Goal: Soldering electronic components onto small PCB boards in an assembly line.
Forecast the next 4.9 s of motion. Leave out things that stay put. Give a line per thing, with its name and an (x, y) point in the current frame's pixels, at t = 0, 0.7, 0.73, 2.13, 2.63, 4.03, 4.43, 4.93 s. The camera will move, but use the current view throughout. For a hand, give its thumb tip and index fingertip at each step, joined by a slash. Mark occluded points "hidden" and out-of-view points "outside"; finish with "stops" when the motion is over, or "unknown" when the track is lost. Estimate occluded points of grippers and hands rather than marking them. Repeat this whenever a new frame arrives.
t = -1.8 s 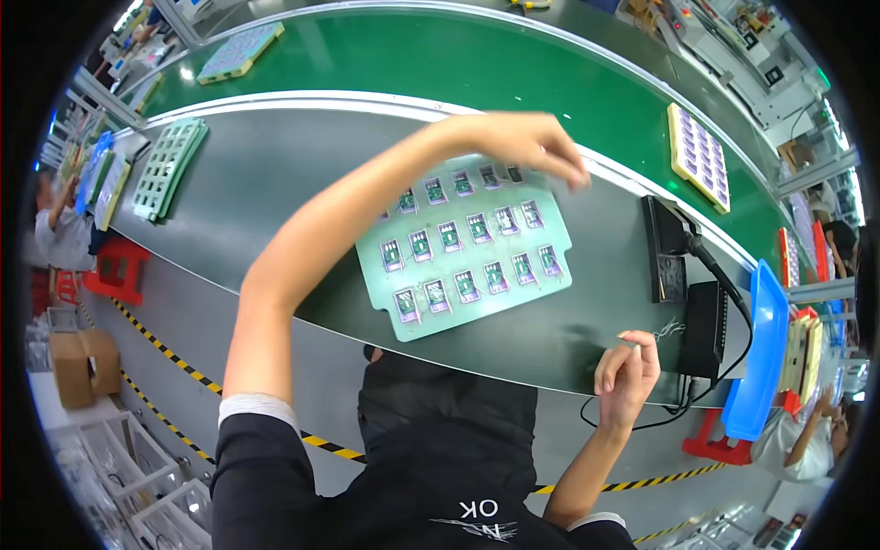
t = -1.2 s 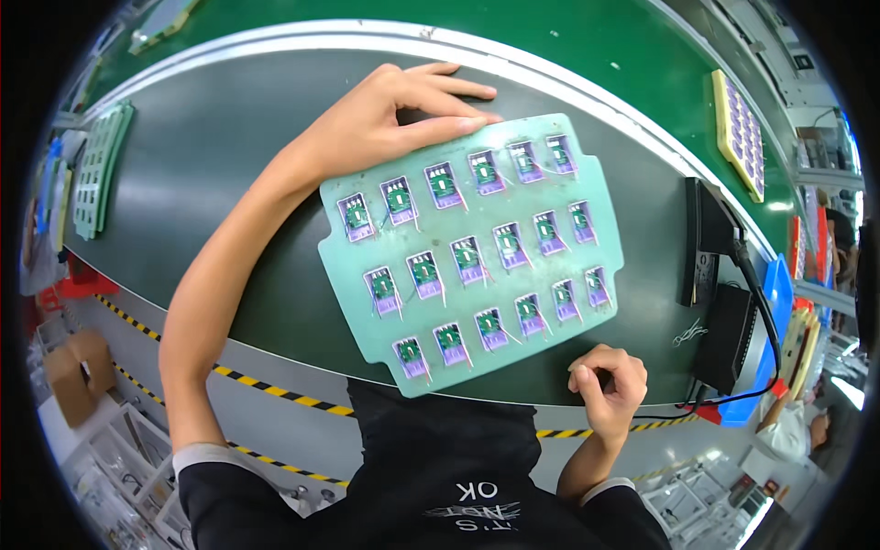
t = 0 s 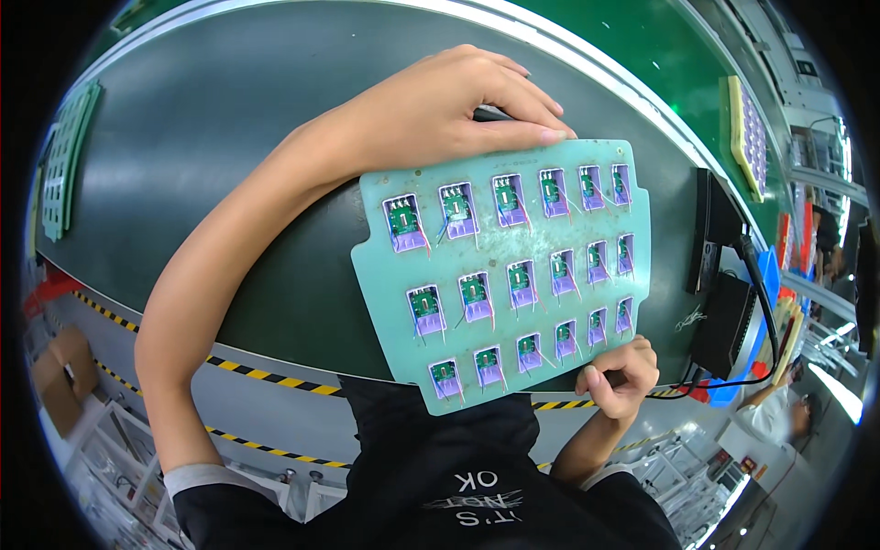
left hand: (545, 142)/(560, 140) (531, 135)/(546, 138) (532, 135)/(547, 138) (527, 142)/(542, 151) (522, 140)/(539, 148) (521, 126)/(532, 132) (530, 157)/(569, 150) (550, 142)/(557, 126)
right hand: (583, 369)/(592, 375) (579, 375)/(590, 379) (578, 375)/(589, 378) (574, 378)/(588, 386) (574, 378)/(587, 387) (574, 367)/(588, 379) (604, 371)/(590, 377) (620, 363)/(608, 374)

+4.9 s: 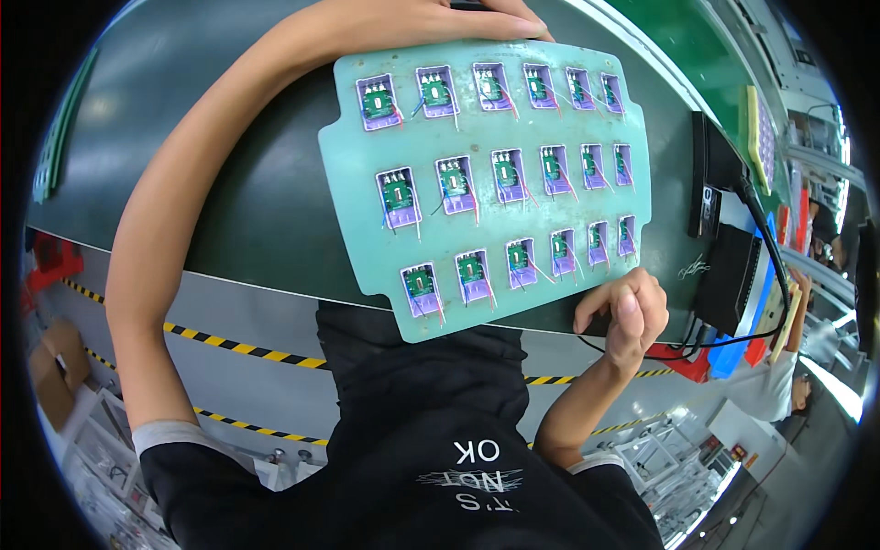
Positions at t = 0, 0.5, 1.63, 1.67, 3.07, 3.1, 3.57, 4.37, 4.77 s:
green PCB fixture tray with yellow base: (495, 181) (500, 178) (499, 185) (500, 185) (517, 162) (519, 163) (518, 164) (512, 165) (506, 165)
black soldering iron: (748, 195) (748, 195) (748, 195) (748, 195) (748, 195) (748, 195) (762, 213) (671, 281) (637, 269)
left hand: (532, 31)/(542, 31) (536, 27)/(545, 29) (524, 38)/(531, 45) (524, 38)/(531, 45) (503, 22)/(529, 4) (503, 24)/(529, 6) (518, 29)/(538, 15) (511, 27)/(528, 14) (525, 19)/(546, 2)
right hand: (625, 288)/(610, 307) (632, 289)/(617, 312) (624, 297)/(617, 319) (625, 297)/(617, 319) (743, 251)/(751, 253) (750, 252)/(762, 255) (785, 235)/(773, 223) (754, 360)/(748, 341) (752, 351)/(740, 328)

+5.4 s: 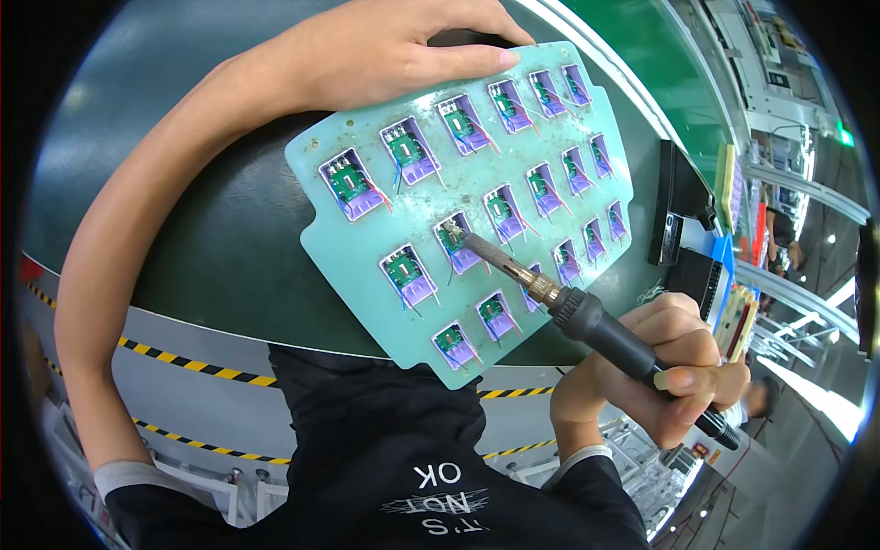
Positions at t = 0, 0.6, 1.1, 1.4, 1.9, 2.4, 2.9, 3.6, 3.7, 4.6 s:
black soldering iron: (588, 320) (590, 320) (621, 322) (773, 289) (767, 277) (648, 336) (619, 312) (619, 308) (620, 309) (770, 302)
left hand: (517, 60)/(536, 40) (521, 56)/(538, 38) (526, 54)/(540, 35) (522, 57)/(551, 36) (494, 61)/(535, 41) (470, 68)/(545, 37) (482, 67)/(557, 38) unknown
right hand: (683, 395)/(676, 375) (686, 392)/(674, 378) (730, 428)/(709, 374) (807, 369)/(790, 353) (800, 340)/(778, 342) (725, 437)/(717, 389) (708, 391)/(702, 372) (714, 437)/(709, 363) (713, 437)/(710, 364) (791, 381)/(779, 365)

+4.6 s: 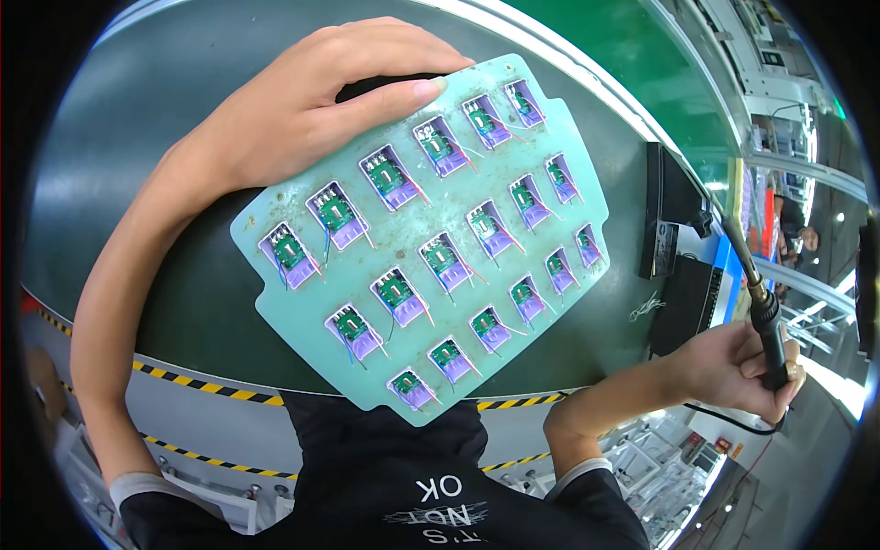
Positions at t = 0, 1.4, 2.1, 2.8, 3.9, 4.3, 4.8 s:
black soldering iron: (763, 305) (720, 289) (574, 261) (564, 257) (767, 265) (753, 268) (737, 267)
left hand: (420, 92)/(456, 71) (447, 96)/(476, 83) (448, 90)/(472, 80) unknown
right hand: (792, 386)/(778, 371) (789, 358)/(767, 350) (691, 344)/(682, 325) (679, 335)/(671, 330) (806, 337)/(778, 341) (792, 327)/(768, 331) (778, 323)/(759, 328)

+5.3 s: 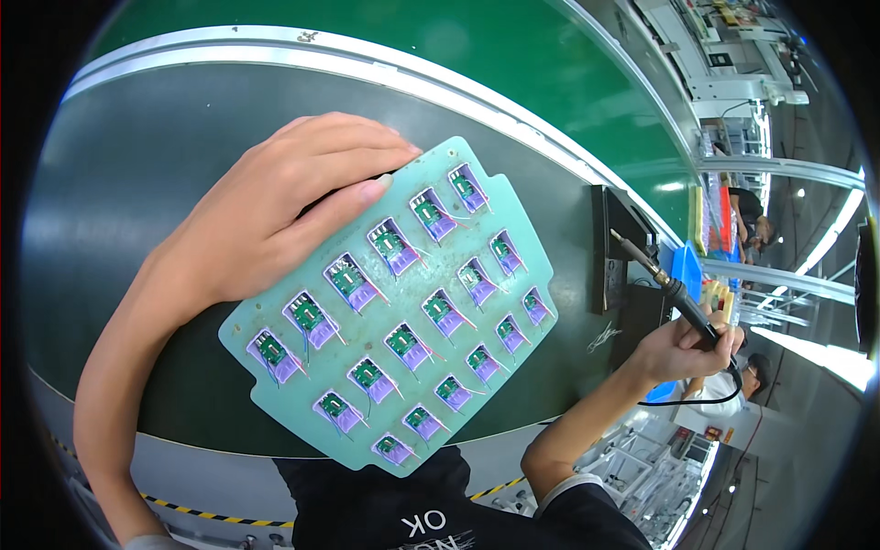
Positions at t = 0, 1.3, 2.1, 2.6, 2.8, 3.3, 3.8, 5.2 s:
green PCB fixture tray with yellow base: (399, 313) (486, 322) (492, 317) (494, 321) (505, 338) (521, 360) (477, 357) (478, 70)
black soldering iron: (678, 296) (671, 306) (655, 278) stops
left hand: (366, 188)/(401, 159) (365, 196)/(394, 171) (371, 205)/(402, 177) (368, 197)/(400, 173) (357, 178)/(383, 169) (155, 388)/(163, 320) (240, 397)/(256, 334) (356, 63)/(362, 44)
right hand: (732, 333)/(716, 336) (709, 332)/(695, 331) (687, 294)/(673, 285) (668, 341)/(662, 325) (586, 348)/(578, 353) (596, 349)/(605, 350) (569, 226)/(497, 195) (559, 303)/(621, 301)

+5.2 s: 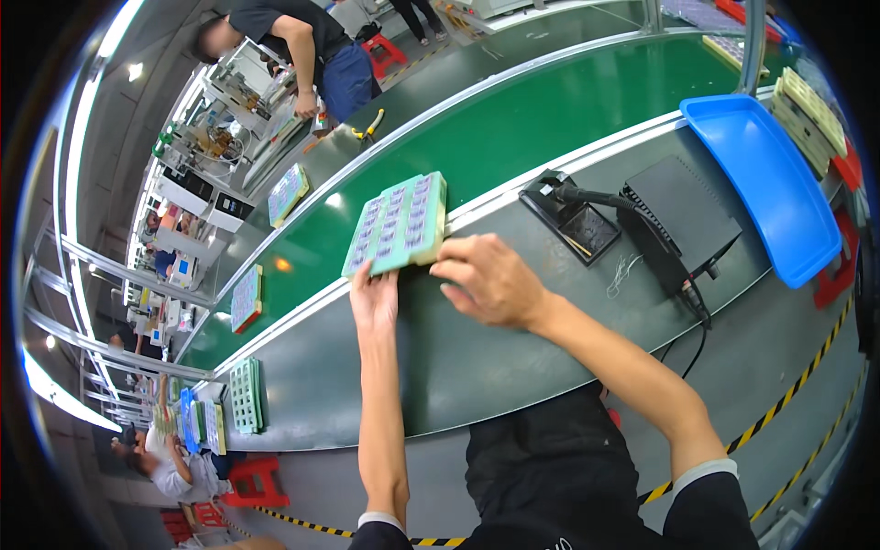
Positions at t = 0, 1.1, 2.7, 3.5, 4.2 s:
green PCB fixture tray with yellow base: (396, 224) (432, 164) hidden hidden hidden
green PCB fixture tray with red base: (246, 298) (246, 298) (246, 298) (246, 298) (338, 360)
empty green slotted plate: hidden hidden (233, 416) (246, 398) (236, 401)
left hand: (364, 262)/(367, 250) (411, 189)/(431, 195) (219, 455)/(224, 444) (237, 428)/(247, 439) (297, 340)/(303, 338)
right hand: (445, 290)/(436, 269) (438, 310)/(440, 302) (456, 334)/(468, 328) (467, 326)/(475, 323) (445, 334)/(452, 330)

